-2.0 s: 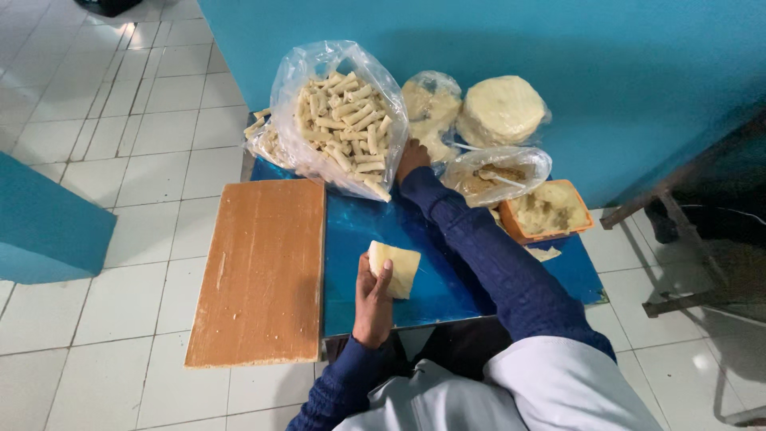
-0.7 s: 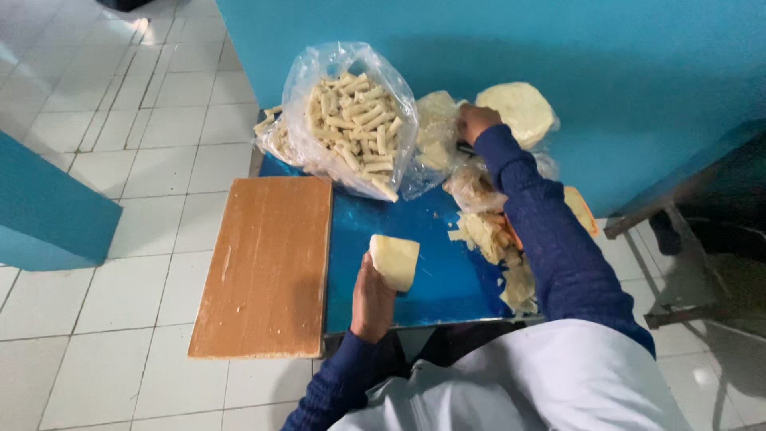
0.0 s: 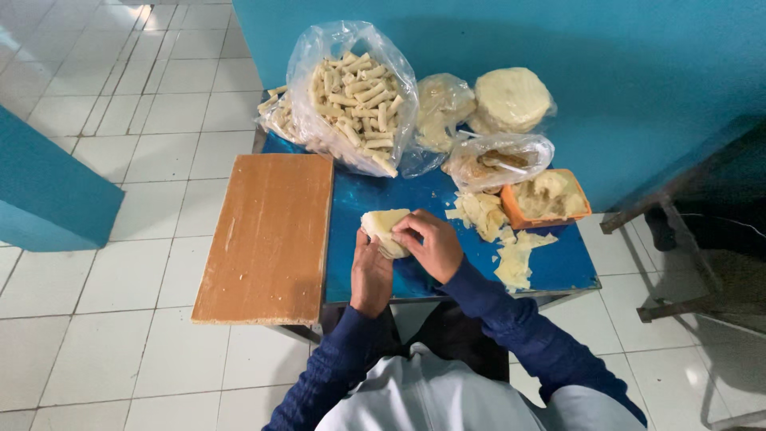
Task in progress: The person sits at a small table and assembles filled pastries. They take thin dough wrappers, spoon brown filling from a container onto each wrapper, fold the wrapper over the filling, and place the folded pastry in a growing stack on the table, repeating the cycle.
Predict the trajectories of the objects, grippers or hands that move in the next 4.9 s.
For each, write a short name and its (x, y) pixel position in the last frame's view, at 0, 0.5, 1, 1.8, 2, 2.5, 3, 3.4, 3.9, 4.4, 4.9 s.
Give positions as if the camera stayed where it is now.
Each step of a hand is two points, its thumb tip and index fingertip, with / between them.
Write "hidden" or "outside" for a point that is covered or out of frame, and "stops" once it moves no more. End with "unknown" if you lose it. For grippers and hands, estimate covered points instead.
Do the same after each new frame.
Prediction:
stack of thin dough wrappers: (387, 230) (384, 249) (375, 250) (366, 250) (365, 250) (381, 248) (388, 248) (388, 253) (379, 253) (377, 253) (383, 251)
single thin dough wrapper: hidden (406, 228) (413, 218) (426, 194) (401, 211) (415, 212) stops
single thin dough wrapper: hidden hidden hidden hidden hidden hidden (393, 240) (401, 232) (442, 196) (417, 224) (418, 221)
left hand: (374, 239)/(376, 218) (381, 248)/(379, 235) (351, 244)/(371, 234) (338, 254)/(356, 240) (336, 255)/(354, 239) (351, 253)/(367, 240) (378, 249)/(378, 238) (386, 244)/(381, 236) (369, 251)/(366, 243) (366, 250)/(364, 244) (382, 246)/(377, 239)
right hand: (394, 234)/(397, 228) (430, 213)/(425, 215) (422, 232)/(418, 223) (426, 185)/(428, 184) (419, 209)/(414, 209) (420, 233)/(416, 225) (402, 248)/(403, 242) (416, 237)/(416, 240) (447, 200)/(445, 198) (429, 244)/(419, 234) (399, 250)/(402, 243)

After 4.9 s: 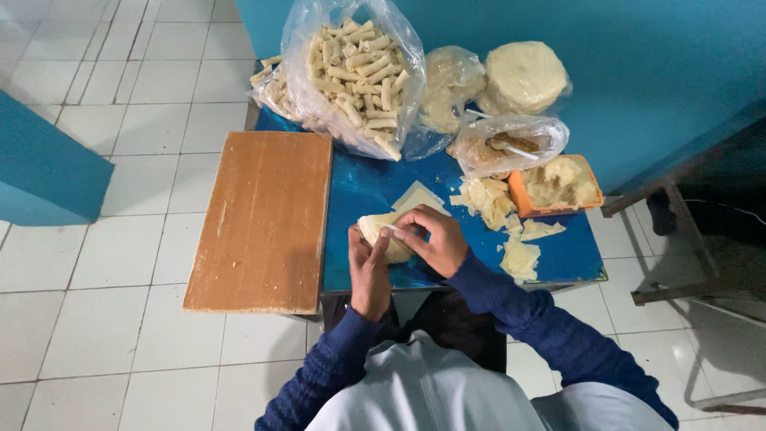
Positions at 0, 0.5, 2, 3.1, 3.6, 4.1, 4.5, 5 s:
single thin dough wrapper: (389, 226) (433, 172) (420, 203) hidden hidden hidden hidden hidden
single thin dough wrapper: hidden hidden (415, 229) (420, 209) (420, 209) hidden hidden hidden
single thin dough wrapper: hidden hidden hidden hidden (399, 227) (436, 215) (422, 223) (425, 221)
left hand: (382, 230)/(377, 223) (359, 233)/(367, 227) (391, 238)/(382, 225) (376, 238)/(374, 222) (395, 237)/(385, 225) (371, 240)/(373, 229) (346, 240)/(354, 229) (376, 239)/(374, 225)
right hand: (399, 234)/(402, 227) (444, 186)/(445, 183) (431, 218)/(430, 219) (412, 247)/(413, 231) (413, 234)/(410, 234) (459, 198)/(457, 200) (440, 245)/(433, 236) (427, 246)/(428, 231)

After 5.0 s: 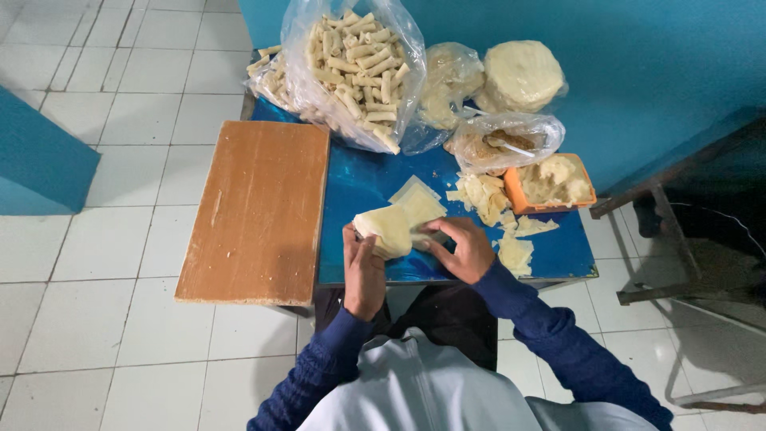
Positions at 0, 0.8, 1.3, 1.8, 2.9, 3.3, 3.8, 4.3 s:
stack of thin dough wrappers: (384, 230) (391, 242) (390, 243) (369, 244) (381, 243) (386, 250) (362, 244) (371, 240)
single thin dough wrapper: hidden (397, 226) (398, 229) (452, 208) hidden hidden hidden hidden
left hand: (371, 234)/(369, 219) (390, 232)/(383, 223) (388, 238)/(382, 223) (356, 244)/(353, 231) (378, 235)/(376, 230) (374, 242)/(374, 236) (344, 240)/(348, 231) (350, 244)/(358, 219)
right hand: (421, 242)/(423, 226) (410, 232)/(409, 236) (413, 232)/(410, 235) (463, 204)/(461, 202) (399, 241)/(397, 233) (440, 221)/(433, 221) (436, 239)/(430, 231) (428, 271)/(421, 257)

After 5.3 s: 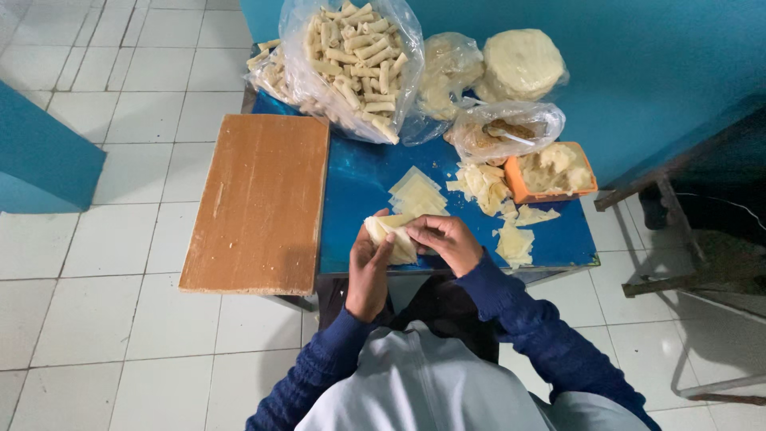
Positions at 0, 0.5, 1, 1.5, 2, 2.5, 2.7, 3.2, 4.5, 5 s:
stack of thin dough wrappers: (390, 237) (394, 241) (393, 245) (357, 239) (367, 238) (391, 245) (388, 246) (360, 229) (392, 237) (393, 234)
single thin dough wrapper: hidden (397, 229) (410, 228) (415, 238) (420, 236) hidden hidden hidden hidden hidden
single thin dough wrapper: hidden hidden hidden hidden hidden (397, 231) (414, 225) (417, 239) hidden hidden
left hand: (392, 233)/(388, 210) (395, 238)/(390, 211) (389, 241)/(390, 217) (344, 236)/(348, 215) (359, 231)/(359, 218) (389, 235)/(388, 220) (385, 237)/(387, 223) (332, 232)/(349, 208) (383, 238)/(387, 213) (396, 241)/(393, 216)
right hand: (413, 230)/(406, 236) (411, 232)/(410, 234) (432, 225)/(429, 228) (436, 229)/(431, 223) (415, 266)/(412, 244) (405, 239)/(412, 234) (430, 224)/(429, 223) (429, 262)/(422, 252) (408, 233)/(404, 234) (404, 244)/(407, 240)

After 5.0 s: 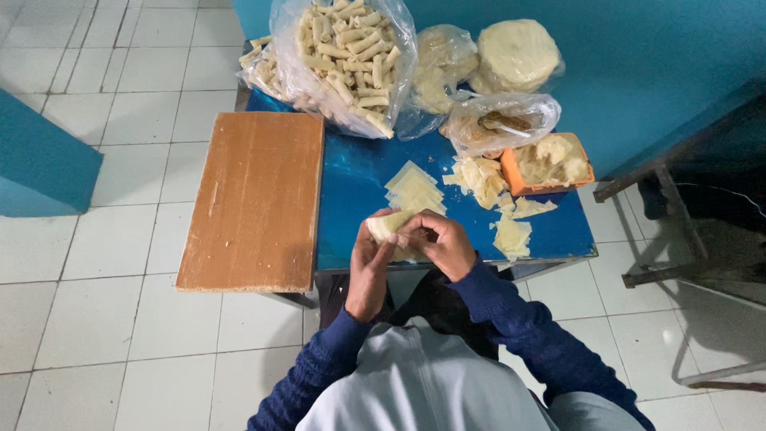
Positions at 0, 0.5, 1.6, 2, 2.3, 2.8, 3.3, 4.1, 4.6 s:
stack of thin dough wrappers: (390, 230) (390, 241) (361, 229) (365, 228) (387, 232) (384, 244) (300, 211) (285, 217) (285, 217)
single thin dough wrapper: hidden hidden hidden hidden hidden (434, 218) (413, 239) (413, 239) (420, 241)
left hand: (393, 236)/(390, 212) (378, 239)/(385, 216) (341, 238)/(350, 209) (349, 242)/(354, 207) (376, 243)/(380, 211) (380, 236)/(382, 221) (295, 203)/(281, 192) (419, 283)/(418, 252) (415, 284)/(414, 254)
right hand: (402, 239)/(405, 235) (436, 216)/(432, 216) (449, 247)/(440, 237) (437, 271)/(427, 255) (408, 249)/(410, 233) (450, 202)/(446, 203) (429, 261)/(417, 250) (446, 251)/(440, 247) (556, 167)/(540, 157)

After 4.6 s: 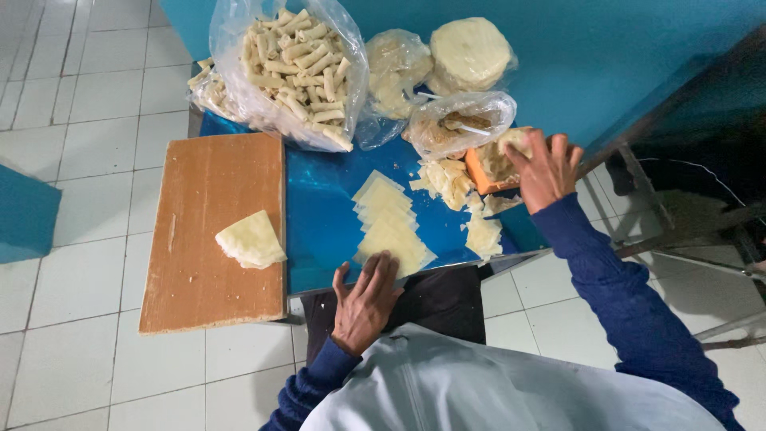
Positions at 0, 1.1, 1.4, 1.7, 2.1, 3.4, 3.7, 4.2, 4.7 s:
left hand: (397, 291)/(393, 261) (402, 292)/(396, 260) (405, 291)/(398, 259) (405, 293)/(396, 257) (409, 290)/(401, 256) (422, 299)/(407, 257) stops
right hand: (522, 159)/(506, 150) (507, 157)/(505, 158) (524, 162)/(506, 161) (447, 248)/(406, 234) (432, 248)/(406, 235) (449, 238)/(400, 230) (449, 237)/(406, 230) (429, 229)/(381, 221) (425, 221)/(386, 212)

